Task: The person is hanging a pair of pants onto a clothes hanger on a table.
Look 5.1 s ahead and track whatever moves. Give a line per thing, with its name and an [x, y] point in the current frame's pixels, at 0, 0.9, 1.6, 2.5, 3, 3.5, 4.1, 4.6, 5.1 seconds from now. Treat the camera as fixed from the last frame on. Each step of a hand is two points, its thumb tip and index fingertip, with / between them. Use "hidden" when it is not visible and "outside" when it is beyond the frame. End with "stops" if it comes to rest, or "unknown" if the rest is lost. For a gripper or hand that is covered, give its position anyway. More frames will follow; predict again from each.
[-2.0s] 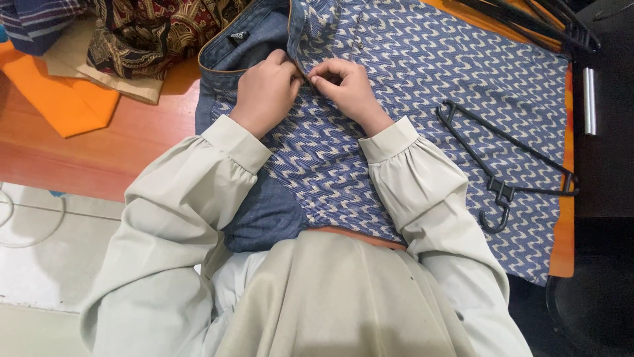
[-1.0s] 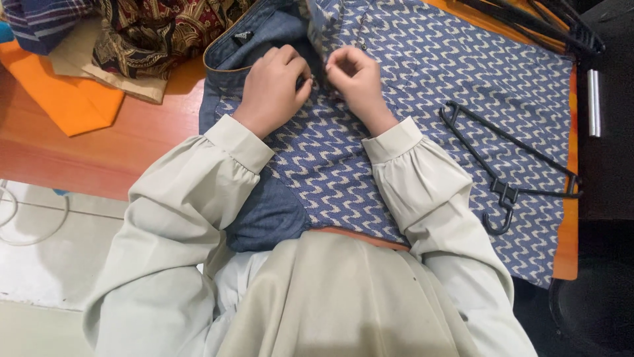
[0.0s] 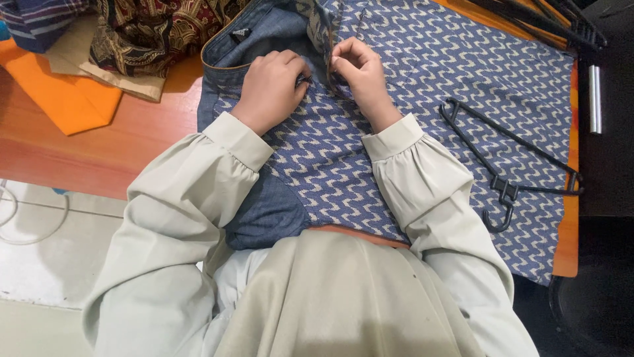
blue shirt with white wavy pattern: [412, 92] [412, 93] [412, 93] [411, 92] [408, 125] [406, 114] [410, 117] stops
left hand: [305, 85]/[305, 75] [305, 78]/[303, 73] [307, 75]/[303, 74] [310, 83]/[305, 76] [320, 87]/[315, 79] [312, 89]/[310, 78] [315, 90]/[313, 80] stops
right hand: [334, 59]/[334, 57] [326, 68]/[326, 66] [324, 73]/[320, 64] [354, 40]/[350, 35] [393, 29]/[396, 22] [577, 154]/[566, 141] outside/[444, 355] [480, 346]/[432, 335] [451, 349]/[433, 346]

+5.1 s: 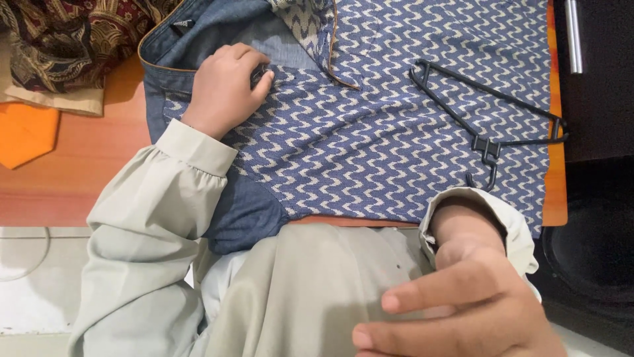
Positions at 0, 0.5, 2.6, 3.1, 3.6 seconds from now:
blue shirt with white wavy pattern: [373, 91] [375, 97] hidden [354, 110] [345, 102]
black plastic clothes hanger: [489, 121] [489, 121] [302, 24] [298, 1] [299, 6]
right hand: [399, 348]/[384, 344] [561, 119]/[547, 92] [329, 100]/[324, 68] outside outside

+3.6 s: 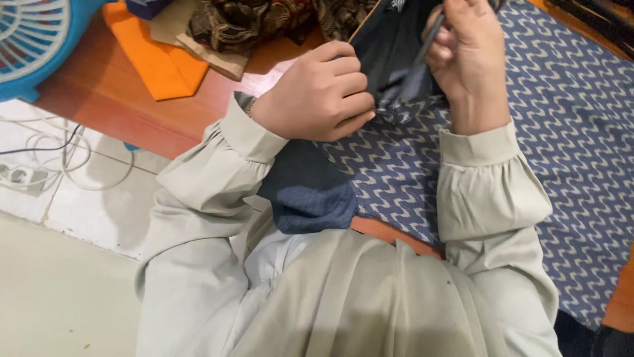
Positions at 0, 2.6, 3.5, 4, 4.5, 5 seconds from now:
blue shirt with white wavy pattern: [436, 139] [475, 124] [495, 116] [502, 112] [500, 110] [497, 110]
left hand: [371, 113]/[356, 105] [338, 28]/[334, 20] [336, 37]/[344, 29] [385, 55]/[401, 32] [377, 44]/[378, 40] [376, 43]/[379, 39]
right hand: outside/[451, 13] [544, 133]/[566, 114] [398, 47]/[398, 42] [401, 53]/[401, 45] [394, 59]/[394, 55] [385, 61]/[389, 55]

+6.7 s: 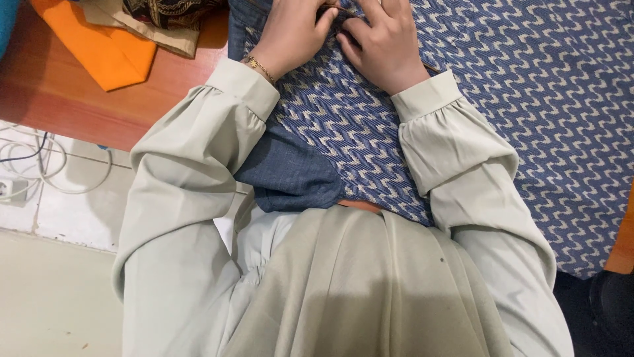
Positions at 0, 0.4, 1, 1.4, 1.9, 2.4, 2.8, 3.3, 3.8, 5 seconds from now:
left hand: [336, 11]/[333, 4] [336, 14]/[333, 8] [336, 17]/[333, 9] [335, 17]/[332, 10] [336, 24]/[333, 13] [334, 25]/[333, 18] [336, 27]/[336, 16] [334, 27]/[335, 15] [333, 26]/[332, 17] [336, 31]/[333, 24]

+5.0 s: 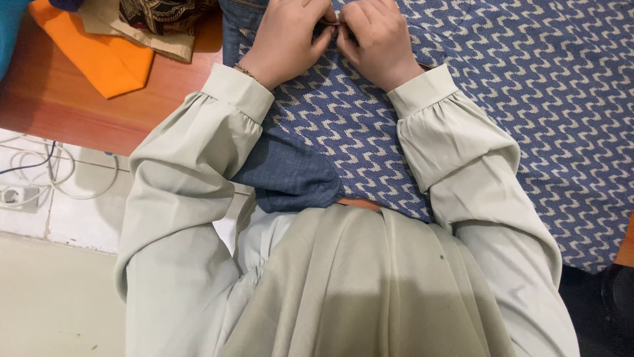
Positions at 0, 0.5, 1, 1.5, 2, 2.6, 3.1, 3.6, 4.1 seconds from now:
left hand: [328, 29]/[324, 21] [327, 35]/[327, 19] [329, 35]/[324, 23] [328, 36]/[323, 26] [329, 36]/[326, 25] [327, 41]/[328, 32] [327, 42]/[328, 33] [326, 42]/[327, 33] [324, 38]/[322, 34]
right hand: [346, 26]/[350, 25] [345, 28]/[346, 20] [348, 33]/[346, 22] [348, 33]/[347, 25] [349, 35]/[348, 26] [349, 39]/[348, 33] stops

